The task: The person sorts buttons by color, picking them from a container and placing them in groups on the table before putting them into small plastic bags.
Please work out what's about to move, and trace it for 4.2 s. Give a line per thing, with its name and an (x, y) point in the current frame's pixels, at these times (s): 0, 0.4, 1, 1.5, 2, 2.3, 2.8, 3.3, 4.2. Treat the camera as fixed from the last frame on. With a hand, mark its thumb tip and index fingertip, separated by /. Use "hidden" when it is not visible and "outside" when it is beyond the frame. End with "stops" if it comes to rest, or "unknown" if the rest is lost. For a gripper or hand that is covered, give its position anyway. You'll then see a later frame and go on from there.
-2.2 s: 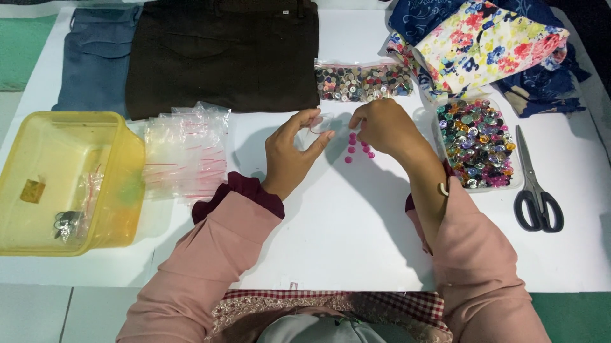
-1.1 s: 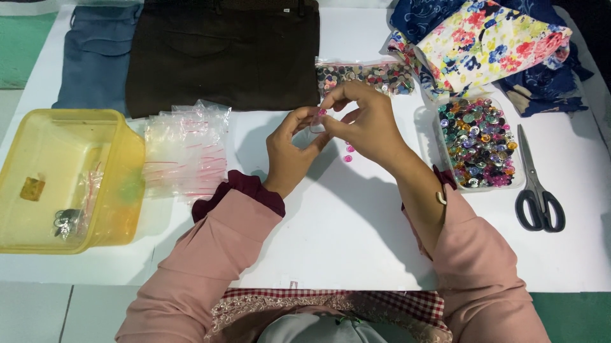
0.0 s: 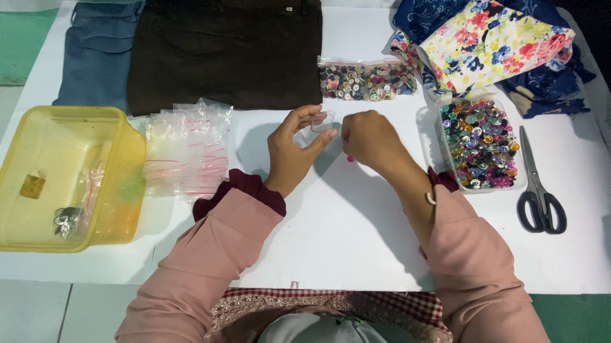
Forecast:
pink button: (346, 138) (332, 107) hidden hidden hidden hidden hidden hidden hidden
pink button: (369, 149) (369, 149) (369, 149) (353, 133) (330, 111) hidden hidden hidden hidden
right hand: (350, 143)/(347, 143) (330, 113)/(333, 102) (361, 140)/(363, 131) (370, 147)/(363, 143) (327, 119)/(328, 105) (333, 117)/(339, 106) (371, 160)/(365, 154) (357, 159)/(348, 157) (322, 129)/(328, 119)

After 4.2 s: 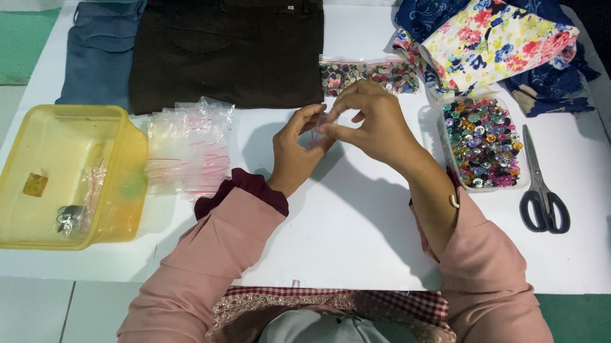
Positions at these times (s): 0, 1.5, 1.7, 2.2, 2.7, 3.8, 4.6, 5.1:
small clear zip bag: (318, 131) (18, 176) (24, 180) (89, 160) hidden hidden hidden hidden
left hand: (337, 134)/(322, 108) outside outside (91, 169)/(79, 142) (114, 190)/(105, 172) (398, 142)/(406, 130) (476, 190)/(483, 176) (488, 188)/(486, 176)
right hand: (324, 126)/(330, 117) (50, 176)/(13, 150) (50, 179)/(19, 153) (121, 150)/(123, 152) (141, 169)/(140, 160) (437, 161)/(436, 150) (499, 192)/(502, 174) (499, 186)/(500, 171)

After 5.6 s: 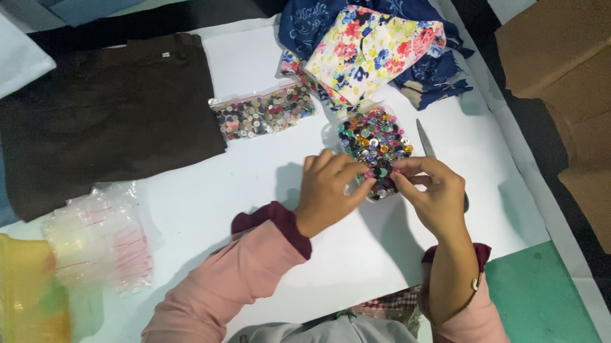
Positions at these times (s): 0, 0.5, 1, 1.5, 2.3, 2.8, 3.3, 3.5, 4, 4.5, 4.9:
pink button: (368, 174) (264, 175) (270, 175) stops
pink button: (395, 172) (283, 171) stops
pink button: hidden hidden hidden hidden (387, 182) (335, 185) (281, 188) (267, 187) stops
pink button: hidden hidden hidden hidden hidden hidden (319, 181) (293, 179) (280, 180) stops
left hand: (372, 180)/(366, 171) (262, 180)/(260, 175) (266, 185)/(268, 164) (353, 194)/(357, 187) (386, 185)/(385, 177) (381, 182)/(386, 177) (278, 190)/(279, 187) (262, 189)/(261, 186) (266, 186)/(266, 186) (315, 202)/(319, 198) (382, 191)/(386, 186)
right hand: (393, 176)/(396, 163) (288, 172)/(283, 168) (284, 178)/(278, 170) (406, 180)/(406, 175) (406, 189)/(407, 182) (401, 186)/(407, 182) (314, 185)/(319, 178) (289, 184)/(288, 180) (283, 182)/(280, 175) (371, 178)/(368, 169) (421, 182)/(419, 174)

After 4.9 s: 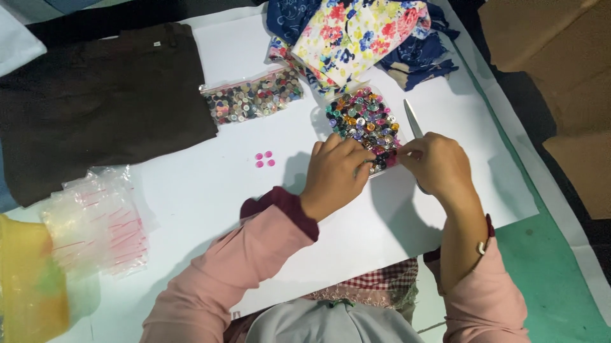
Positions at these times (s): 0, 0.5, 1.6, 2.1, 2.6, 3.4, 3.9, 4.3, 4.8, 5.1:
pink button: hidden (378, 151) (343, 150) (257, 175) stops
pink button: hidden hidden (380, 142) (281, 169) (274, 173) stops
pink button: hidden hidden hidden hidden hidden hidden (378, 153) (358, 152) (266, 184) (261, 187)
left hand: (367, 165)/(371, 161) (371, 155)/(373, 147) (347, 152)/(343, 145) (256, 179)/(255, 174) (266, 179)/(265, 163) (375, 153)/(377, 149) (373, 155)/(377, 150) (356, 158)/(356, 149) (263, 190)/(259, 185) (258, 191)/(254, 187)
right hand: (406, 157)/(404, 150) (395, 159)/(394, 150) (377, 143)/(383, 138) (281, 173)/(279, 169) (283, 177)/(281, 170) (393, 169)/(397, 166) (391, 167)/(396, 162) (387, 157)/(396, 150) (289, 179)/(284, 174) (285, 182)/(280, 176)

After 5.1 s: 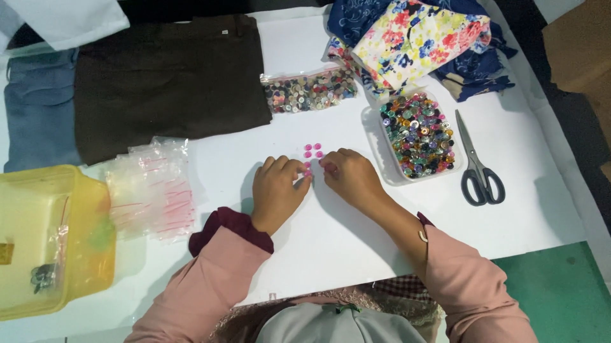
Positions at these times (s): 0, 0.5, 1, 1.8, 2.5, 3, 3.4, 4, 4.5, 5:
small clear zip bag: hidden hidden hidden hidden (128, 220) (255, 175) (277, 151) (279, 154) (286, 158) (285, 159)
left hand: (306, 177)/(302, 172) (264, 195)/(257, 177) (133, 243)/(103, 220) (156, 236)/(119, 218) (135, 243)/(118, 235) (260, 193)/(224, 156) (279, 141)/(276, 148) (269, 150)/(269, 157) (296, 169)/(280, 155) (292, 162)/(284, 140)
right hand: (330, 173)/(326, 167) (291, 183)/(288, 173) (153, 217)/(140, 208) (143, 212)/(130, 205) (138, 199)/(135, 197) (256, 157)/(255, 151) (286, 128)/(286, 116) (282, 151)/(277, 143) (296, 155)/(289, 147) (295, 150)/(292, 144)

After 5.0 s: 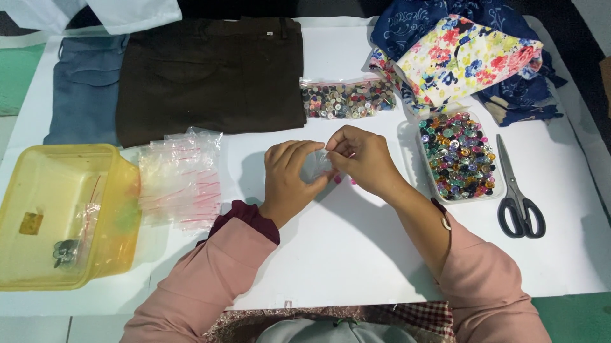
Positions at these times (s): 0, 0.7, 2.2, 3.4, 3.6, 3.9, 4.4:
left hand: (325, 169)/(321, 146) (331, 169)/(318, 141) (333, 168)/(311, 134) stops
right hand: (331, 156)/(329, 150) (350, 152)/(343, 144) (333, 143)/(333, 134) (326, 143)/(328, 134) (320, 150)/(321, 140) (323, 151)/(324, 142) (353, 170)/(346, 164)

